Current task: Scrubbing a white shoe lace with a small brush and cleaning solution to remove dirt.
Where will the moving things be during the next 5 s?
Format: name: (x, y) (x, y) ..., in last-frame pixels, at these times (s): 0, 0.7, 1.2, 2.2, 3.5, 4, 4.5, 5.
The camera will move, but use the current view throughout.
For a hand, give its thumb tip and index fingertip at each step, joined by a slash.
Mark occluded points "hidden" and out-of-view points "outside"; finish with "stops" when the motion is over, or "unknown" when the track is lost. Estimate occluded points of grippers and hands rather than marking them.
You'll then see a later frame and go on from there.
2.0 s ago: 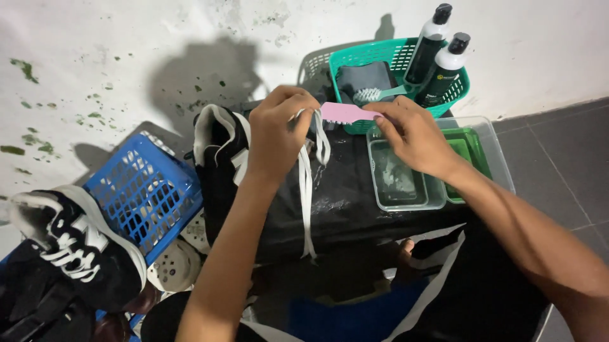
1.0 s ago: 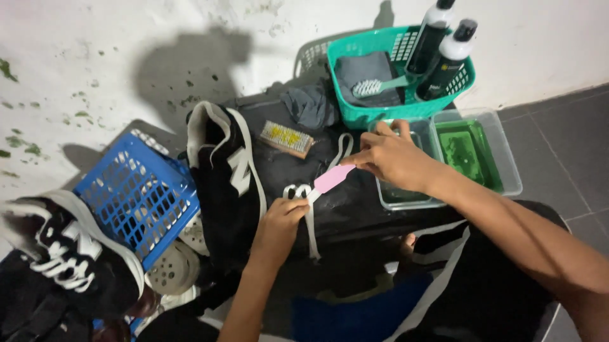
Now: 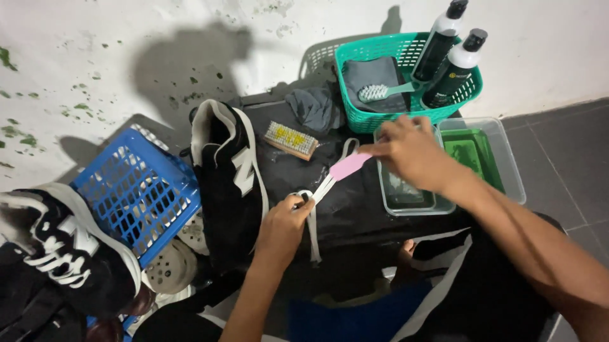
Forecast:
pink brush: (352, 163) (350, 149) (354, 151) (344, 168) (337, 172) (340, 174) (361, 133) (348, 152)
left hand: (303, 210)/(314, 202) (297, 212)/(309, 206) (298, 215)/(309, 208) (297, 214)/(309, 205) (298, 215)/(309, 205) (296, 217)/(309, 206) (296, 220)/(307, 210) (298, 222)/(307, 211)
right hand: (380, 160)/(366, 157) (378, 149)/(360, 143) (380, 150)/(367, 148) (372, 159)/(353, 158) (365, 165)/(349, 162) (364, 166)/(345, 163) (378, 140)/(374, 131) (364, 154)/(360, 148)

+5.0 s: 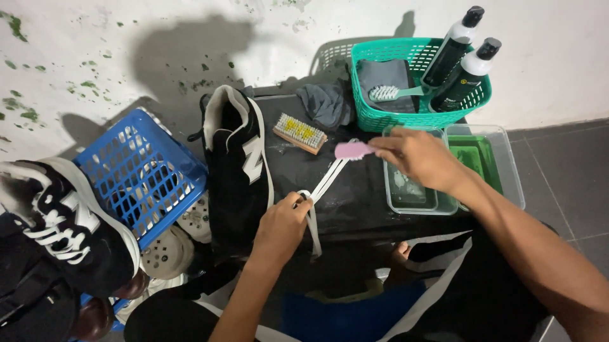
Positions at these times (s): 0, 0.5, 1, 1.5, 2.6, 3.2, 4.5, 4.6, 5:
pink brush: (358, 149) (371, 141) (366, 143) (355, 157) (360, 145) (351, 162) (359, 148) (359, 152) (363, 153)
right hand: (374, 152)/(369, 146) (397, 140)/(384, 138) (388, 143)/(380, 139) (377, 154)/(366, 148) (379, 148)/(379, 143) (371, 164)/(371, 158) (382, 152)/(385, 147) (377, 153)/(381, 150) (377, 151)/(381, 147)

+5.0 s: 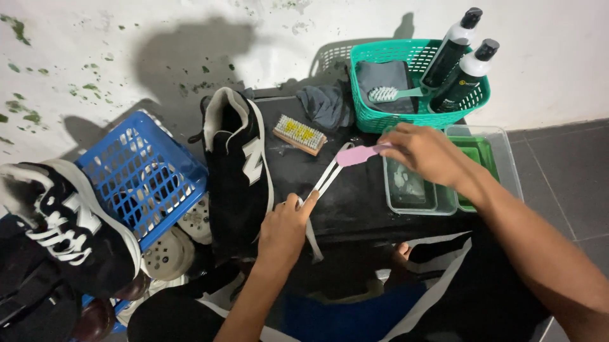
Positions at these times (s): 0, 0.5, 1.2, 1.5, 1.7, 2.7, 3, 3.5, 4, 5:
pink brush: (363, 154) (371, 136) (367, 137) (364, 139) (361, 146) (363, 141) (358, 150) (357, 151) (354, 154) (362, 149)
right hand: (376, 152)/(380, 148) (387, 141)/(389, 133) (383, 141)/(385, 137) (381, 146)/(383, 140) (379, 151)/(380, 146) (378, 147)/(384, 142) (376, 154)/(380, 149) (375, 158)/(375, 151) (371, 165)/(372, 153) (383, 148)/(382, 145)

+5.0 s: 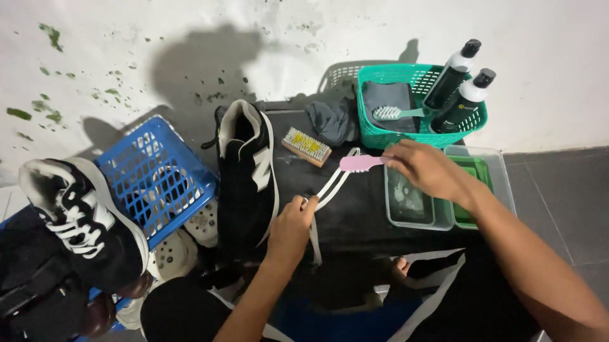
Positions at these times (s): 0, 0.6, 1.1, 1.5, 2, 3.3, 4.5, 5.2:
pink brush: (364, 162) (386, 163) (416, 180) (348, 176) (341, 185) (348, 185) (345, 188) (351, 188)
white shoelace: (321, 198) (324, 187) (326, 186) (331, 190) (326, 196) (322, 202) (324, 197) (320, 194)
left hand: (303, 210)/(315, 202) (307, 199)/(316, 189) (310, 198)/(315, 187) (323, 196)/(327, 188) (317, 204)/(320, 197) (312, 213)/(309, 211) (305, 202)/(313, 202) (308, 195)/(306, 200)
right hand: (384, 163)/(384, 160) (408, 161)/(405, 158) (440, 171)/(434, 173) (360, 179)/(361, 181) (356, 188)/(361, 187) (364, 184)/(370, 183) (360, 195)/(373, 199) (362, 190)/(378, 195)

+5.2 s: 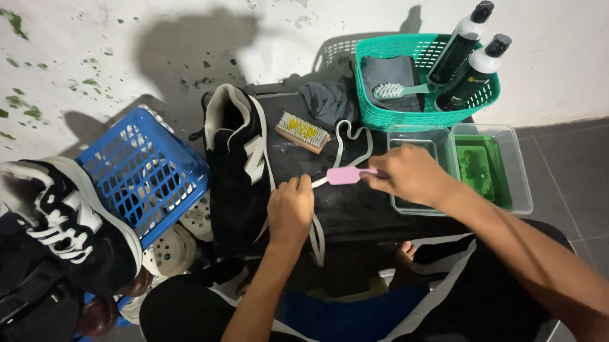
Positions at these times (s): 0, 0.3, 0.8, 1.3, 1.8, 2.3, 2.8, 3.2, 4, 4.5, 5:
pink brush: (352, 175) (356, 177) (355, 175) (351, 171) (351, 170) (340, 169) (344, 173) (354, 152) (344, 158) (342, 170) (355, 151)
left hand: (306, 184)/(305, 189) (304, 182)/(303, 184) (324, 206)/(314, 189) (304, 209)/(313, 198) (304, 213)/(312, 201) (303, 212)/(312, 201) (305, 212)/(311, 202) (305, 214)/(312, 203) stops
right hand: (364, 176)/(382, 181) (369, 178)/(389, 184) (368, 177)/(387, 180) (369, 175)/(385, 184) (371, 179)/(368, 173) (359, 166)/(360, 163) (381, 166)/(352, 159) (388, 152)/(366, 146) (372, 163)/(363, 162) (370, 169)/(362, 168) (377, 158)/(374, 155)

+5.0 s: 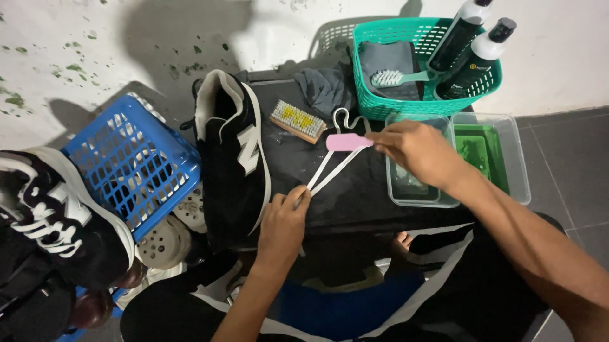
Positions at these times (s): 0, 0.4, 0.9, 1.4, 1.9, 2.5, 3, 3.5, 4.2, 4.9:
pink brush: (352, 142) (345, 144) (344, 170) (363, 154) (360, 161) (367, 128) (341, 157) (348, 147) (334, 161) (345, 169)
right hand: (375, 149)/(371, 145) (371, 153)/(364, 149) (368, 168)/(356, 165) (389, 148)/(372, 144) (388, 153)/(373, 150) (394, 133)/(385, 126) (368, 153)/(358, 149) (369, 151)/(365, 147) (358, 161)/(349, 158) (370, 163)/(356, 159)

